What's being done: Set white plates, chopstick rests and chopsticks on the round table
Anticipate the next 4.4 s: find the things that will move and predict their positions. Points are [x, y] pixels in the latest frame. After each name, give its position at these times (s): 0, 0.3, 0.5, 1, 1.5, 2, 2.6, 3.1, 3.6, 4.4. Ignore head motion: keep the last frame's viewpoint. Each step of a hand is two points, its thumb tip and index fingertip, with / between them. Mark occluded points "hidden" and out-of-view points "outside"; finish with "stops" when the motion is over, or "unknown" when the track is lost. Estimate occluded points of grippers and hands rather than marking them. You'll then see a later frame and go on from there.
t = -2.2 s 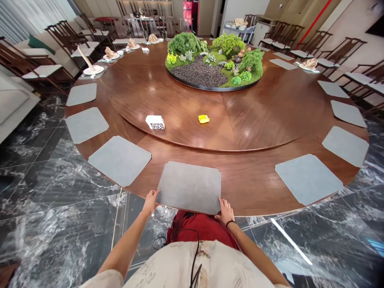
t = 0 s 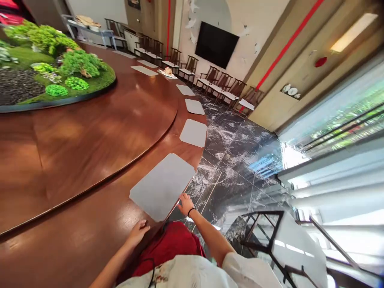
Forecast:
grey placemat: [162, 186] [167, 185] [167, 184] [141, 214] [133, 223] [128, 225] [126, 228] [113, 240] [116, 229] [116, 229]
right hand: [180, 205]/[179, 197] [191, 170]/[190, 163] [187, 169]/[187, 162] [175, 198]/[167, 187] [171, 211]/[159, 201] [167, 215]/[159, 204] [167, 216]/[159, 206] [174, 211]/[168, 202] [213, 169]/[210, 165] [206, 123]/[204, 122]

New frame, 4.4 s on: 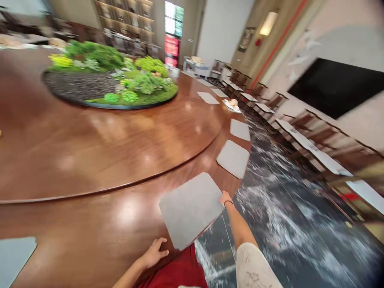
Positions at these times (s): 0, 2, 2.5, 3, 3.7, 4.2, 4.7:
grey placemat: [191, 209] [126, 246] [125, 244] [148, 234] stops
right hand: [220, 199]/[220, 194] [176, 254]/[170, 233] [172, 261]/[168, 237] [183, 251]/[181, 233] [245, 197]/[243, 191] [250, 164]/[247, 161] [243, 156]/[241, 151]

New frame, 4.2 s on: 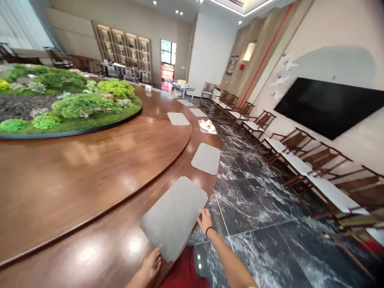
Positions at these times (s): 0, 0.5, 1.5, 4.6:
grey placemat: [174, 216] [175, 213] [105, 285] [120, 275]
grey placemat: [206, 158] [206, 158] [206, 158] [193, 186]
left hand: [158, 246]/[162, 248] [154, 254]/[152, 254] outside [206, 195]/[193, 197]
right hand: [200, 219]/[198, 212] [198, 200]/[198, 191] [163, 269]/[156, 248] unknown

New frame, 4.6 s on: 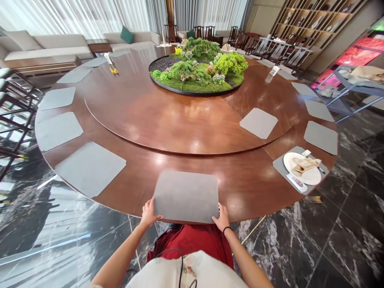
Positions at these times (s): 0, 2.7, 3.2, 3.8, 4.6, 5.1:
grey placemat: [186, 197] [150, 197] stops
grey placemat: [259, 122] [261, 130] [242, 187] [241, 191] [240, 198] [242, 199]
left hand: [161, 216]/[153, 198] [232, 189]/[228, 185] [219, 199]/[216, 198] [223, 213]/[212, 200] [221, 225]/[213, 211] [223, 225]/[216, 211]

